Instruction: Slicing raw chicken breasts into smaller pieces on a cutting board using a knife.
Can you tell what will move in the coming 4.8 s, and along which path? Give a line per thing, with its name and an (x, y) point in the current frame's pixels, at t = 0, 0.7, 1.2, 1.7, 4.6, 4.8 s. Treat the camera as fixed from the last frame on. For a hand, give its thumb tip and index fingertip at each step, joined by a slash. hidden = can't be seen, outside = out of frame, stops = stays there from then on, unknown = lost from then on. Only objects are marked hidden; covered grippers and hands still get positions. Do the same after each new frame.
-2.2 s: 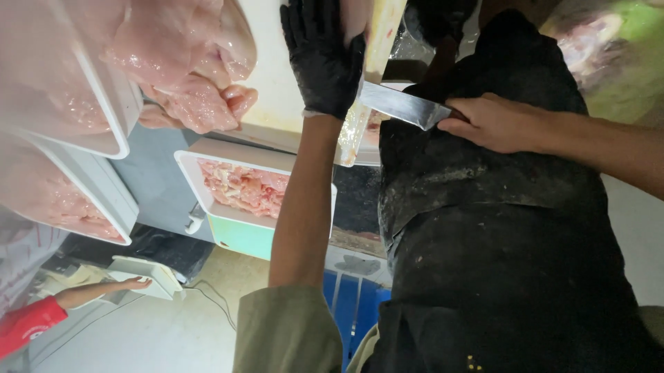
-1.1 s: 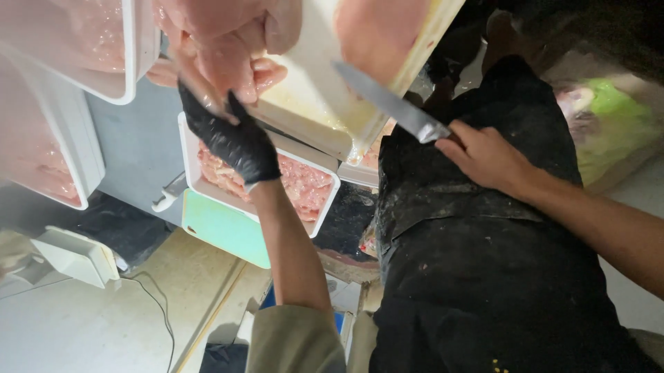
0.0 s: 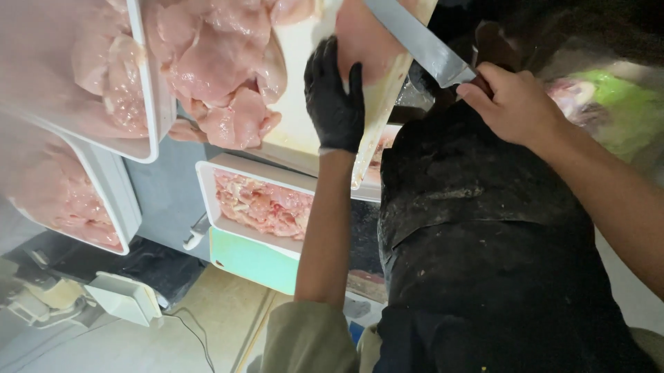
large knife with dark handle: (434, 54) (411, 74) (403, 91) (433, 146) hidden hidden
left hand: (353, 62)/(333, 38) (370, 38)/(348, 7) (368, 38)/(345, 9) (318, 78)/(289, 53) (71, 49)/(56, 70) (65, 50)/(55, 71)
right hand: (463, 89)/(483, 98) (431, 101)/(447, 111) (423, 115)/(434, 122) (470, 152)/(485, 152) unknown

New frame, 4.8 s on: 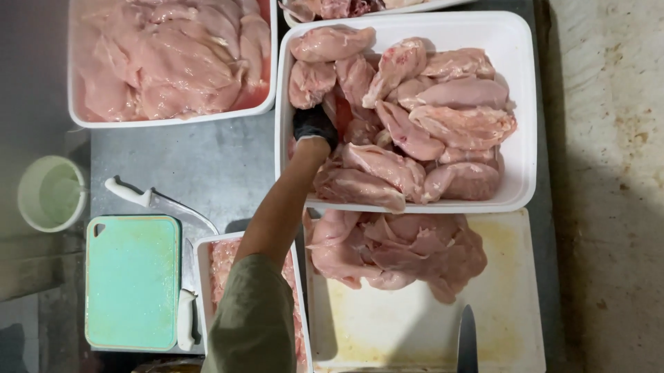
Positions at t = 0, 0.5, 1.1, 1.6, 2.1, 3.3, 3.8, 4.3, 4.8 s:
large knife with dark handle: hidden hidden (502, 362) outside outside outside outside outside outside
whole raw chicken breast: hidden (332, 101) (480, 269) (495, 345) (462, 329) (464, 325) (460, 321) stops
left hand: (343, 115)/(314, 92) (351, 100)/(323, 84) (514, 262)/(518, 241) (484, 366)/(492, 362) (421, 353)/(402, 349) (468, 341)/(468, 338) (448, 334)/(454, 333) (362, 370)/(370, 370) (454, 362)/(420, 314)

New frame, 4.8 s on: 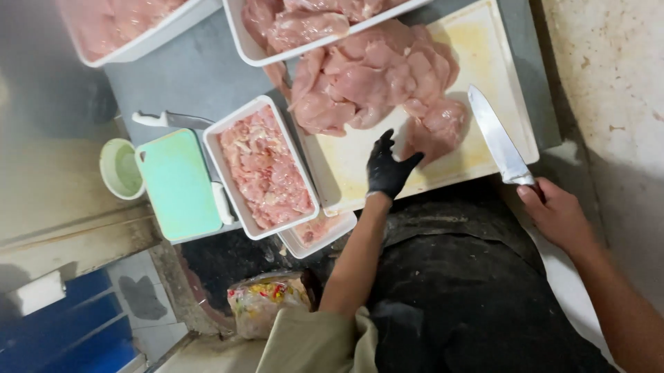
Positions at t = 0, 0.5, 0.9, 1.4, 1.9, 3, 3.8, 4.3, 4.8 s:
large knife with dark handle: (508, 157) (511, 168) (484, 180) (470, 187) (430, 179) (414, 190) (420, 202) (434, 211) (460, 203)
whole raw chicken breast: (436, 128) (453, 119) (476, 119) (424, 142) stops
raw chicken tenderloin strip: hidden hidden (442, 123) (439, 128) (382, 132) (376, 166) (376, 166) (376, 167) (386, 169)
left hand: (422, 155)/(391, 131) (453, 138)/(444, 120) (447, 131)/(441, 128) (447, 130)/(441, 124) (396, 136)/(373, 127) (387, 168)/(365, 152) (387, 169)/(365, 153) (372, 172)/(364, 146) (384, 174)/(383, 167)
right hand: (523, 189)/(528, 204) (526, 201)/(536, 218) (498, 205)/(507, 222) (487, 207)/(493, 222) (444, 190)/(459, 205) (427, 206)/(438, 213) (435, 218)/(444, 221) (457, 233)/(469, 229) (482, 232)/(499, 233)

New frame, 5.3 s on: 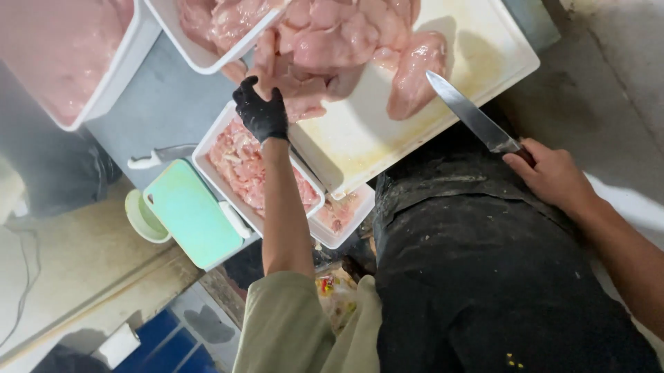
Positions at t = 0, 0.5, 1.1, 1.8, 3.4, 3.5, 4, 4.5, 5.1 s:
large knife with dark handle: (485, 127) (546, 78) (502, 109) (489, 77) (418, 192) (414, 197) (445, 163) (471, 141) (487, 118)
whole raw chicken breast: (417, 75) (434, 84) (439, 94) stops
thin raw chicken slice: hidden hidden hidden hidden (442, 84) (418, 84) (354, 107) (277, 59) hidden
left hand: (271, 92)/(256, 80) (483, 59)/(480, 27) (430, 93)/(428, 64) (467, 94)/(475, 59) (436, 79)/(447, 49) (411, 75)/(422, 54) (337, 96)/(336, 87) (257, 81)/(246, 66) (466, 102)/(476, 69)
right hand: (508, 157)/(516, 163) (550, 125)/(546, 135) (516, 139)/(517, 157) (486, 97)/(479, 110) (438, 208)/(443, 214) (435, 216)/(442, 218) (460, 189)/(466, 197) (477, 173)/(474, 187) (488, 148)/(482, 159)

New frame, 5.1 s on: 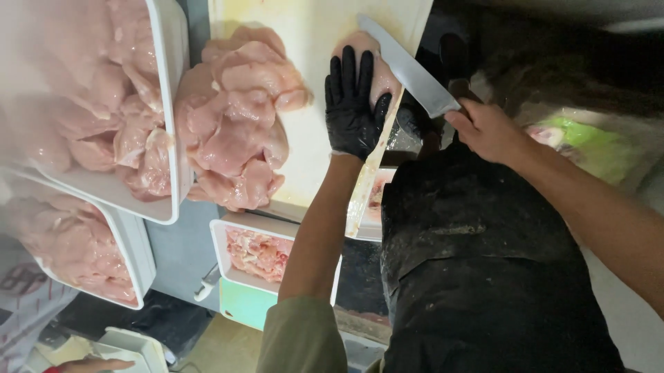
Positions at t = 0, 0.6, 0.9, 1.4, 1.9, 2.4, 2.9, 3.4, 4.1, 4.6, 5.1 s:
large knife with dark handle: (423, 85) (398, 108) (405, 134) (422, 170) (422, 193) (398, 137) (407, 155) (429, 88) (405, 85) (394, 95) (412, 140)
thin raw chicken slice: hidden hidden hidden hidden (367, 88) (305, 144) (195, 203) hidden hidden hidden hidden
left hand: (385, 93)/(368, 57) (388, 92)/(368, 57) (390, 95)/(367, 61) (383, 88)/(348, 62) (360, 71)/(352, 73) (286, 147)/(287, 135) (196, 213)/(178, 208) (384, 91)/(362, 58) (389, 90)/(365, 56) (390, 91)/(362, 55) (394, 94)/(361, 59)
right hand: (446, 116)/(452, 126) (416, 125)/(427, 133) (425, 152)/(437, 156) (449, 186)/(458, 192) (453, 197)/(460, 192) (430, 155)/(448, 159) (441, 166)/(458, 174) (454, 116)/(464, 127) (428, 107)/(441, 115) (407, 110)/(426, 116) (436, 156)/(448, 162)

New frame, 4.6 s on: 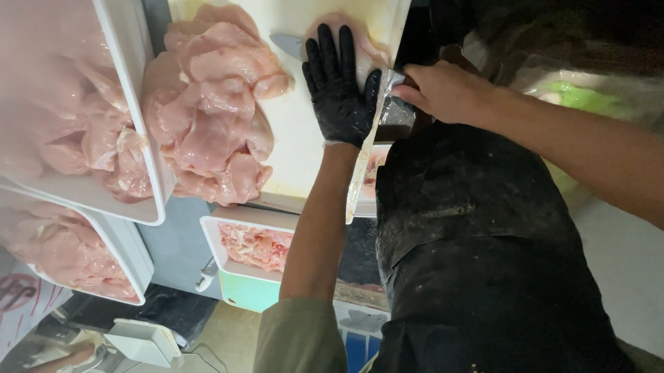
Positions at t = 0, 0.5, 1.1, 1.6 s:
large knife with dark handle: (382, 76) (404, 122) (453, 154) (384, 103)
thin raw chicken slice: hidden hidden (332, 59) (314, 95)
left hand: (377, 71)/(343, 32) (382, 74)/(342, 36) (330, 71)/(306, 60) (292, 95)/(300, 100)
right hand: (397, 92)/(418, 97) (430, 139)/(443, 144) (491, 166)/(502, 157) (417, 126)/(440, 128)

